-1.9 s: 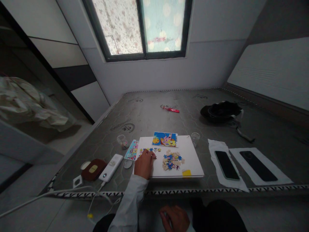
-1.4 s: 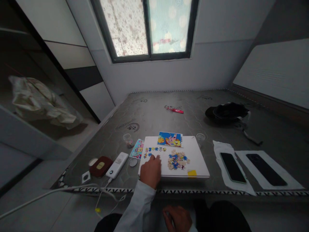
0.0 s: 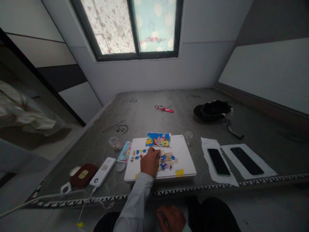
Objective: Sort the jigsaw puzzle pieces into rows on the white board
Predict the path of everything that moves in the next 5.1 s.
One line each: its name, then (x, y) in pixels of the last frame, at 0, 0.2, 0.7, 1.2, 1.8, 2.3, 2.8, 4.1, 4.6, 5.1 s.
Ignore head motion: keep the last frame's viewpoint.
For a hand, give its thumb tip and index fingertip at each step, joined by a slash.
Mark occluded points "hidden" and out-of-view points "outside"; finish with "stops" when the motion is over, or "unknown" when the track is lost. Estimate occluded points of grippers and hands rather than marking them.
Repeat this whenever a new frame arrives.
pale multicolored puzzle piece: (160, 152) (162, 153) (160, 150) (148, 158) (146, 157) stops
light blue puzzle piece: hidden hidden hidden hidden hidden hidden (161, 159) (151, 160) (148, 157) (148, 156)
left hand: (159, 153)/(160, 151) (162, 152)/(161, 153) (160, 150)/(159, 152) (147, 157)/(145, 161) (138, 171)/(146, 157) (139, 166)/(146, 153) (160, 161)/(158, 161) (147, 166)/(149, 160) (146, 169)/(147, 159) (155, 164)/(155, 161)
right hand: (159, 213)/(157, 214) (160, 211)/(158, 212) (159, 211)/(157, 213) (154, 215)/(152, 216) (151, 221)/(148, 222) (150, 223)/(148, 223) (153, 221)/(150, 221) (146, 224)/(143, 224) (143, 227)/(142, 228) (156, 207)/(154, 207)

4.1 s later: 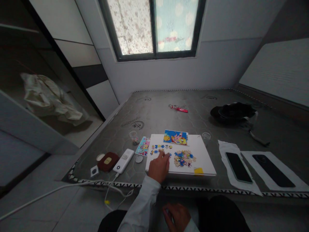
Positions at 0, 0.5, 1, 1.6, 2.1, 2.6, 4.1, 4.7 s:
blue and pink puzzle piece: hidden hidden hidden hidden hidden (182, 160) (163, 154) (152, 158)
left hand: (168, 160)/(169, 155) (166, 162)/(166, 153) (176, 159)/(175, 156) (185, 161)/(181, 156) (185, 162)/(181, 158) (186, 162)/(182, 159) (164, 156)/(162, 153) (149, 159)/(152, 157)
right hand: (165, 212)/(162, 212) (162, 214)/(161, 214) (177, 198)/(174, 198) (193, 157)/(192, 156) stops

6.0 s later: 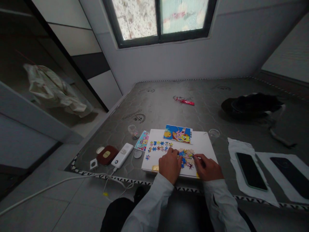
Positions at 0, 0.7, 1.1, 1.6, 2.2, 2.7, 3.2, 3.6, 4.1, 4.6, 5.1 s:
blue patterned puzzle piece: (178, 155) (153, 156) stops
pink patterned puzzle piece: hidden hidden hidden hidden (175, 154) (158, 156) stops
cream patterned puzzle piece: hidden hidden hidden hidden hidden hidden hidden hidden (175, 155) (163, 155) (162, 157)
left hand: (181, 156)/(179, 155) (154, 158)/(150, 158) (152, 158)/(150, 157) (178, 160)/(175, 157) (176, 156)/(176, 158) (156, 156)/(155, 158) (161, 155)/(160, 154) (180, 162)/(177, 158) (175, 158)/(175, 158) (163, 157)/(162, 152) (158, 156)/(156, 156)

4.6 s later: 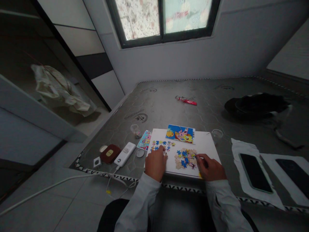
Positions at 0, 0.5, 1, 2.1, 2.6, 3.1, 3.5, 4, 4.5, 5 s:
blue puzzle piece: hidden hidden hidden (183, 153) (175, 152) (169, 156) (168, 155) hidden hidden hidden
left hand: (166, 157)/(164, 151) (160, 155)/(158, 155) (165, 156)/(161, 156) (187, 157)/(184, 152) (176, 154)/(175, 150) (169, 159)/(170, 154) (168, 157)/(171, 153) (173, 156)/(173, 153) (177, 158)/(174, 153) (177, 159)/(175, 154)

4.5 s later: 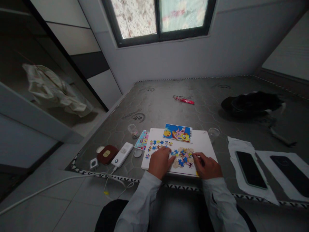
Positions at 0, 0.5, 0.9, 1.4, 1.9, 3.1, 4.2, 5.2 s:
left hand: (174, 157)/(171, 153) (174, 158)/(172, 153) (174, 157)/(172, 153) (175, 157)/(172, 152) (176, 158)/(172, 151) (170, 152)/(170, 147) (176, 153)/(177, 150) (180, 154)/(179, 151)

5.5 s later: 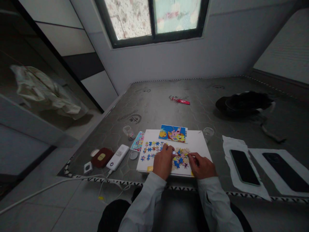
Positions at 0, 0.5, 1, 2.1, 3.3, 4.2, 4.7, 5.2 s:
blue puzzle piece: hidden (174, 152) (146, 152) (138, 166) (141, 167) (141, 167) hidden hidden
dark blue puzzle piece: hidden hidden hidden hidden (174, 161) (176, 159) (164, 157) (148, 165)
left hand: (174, 155)/(174, 151) (174, 156)/(175, 153) (146, 153)/(147, 153) (140, 165)/(136, 161) (175, 165)/(173, 158) (178, 164)/(176, 158) (160, 157)/(162, 157) (146, 164)/(144, 160)

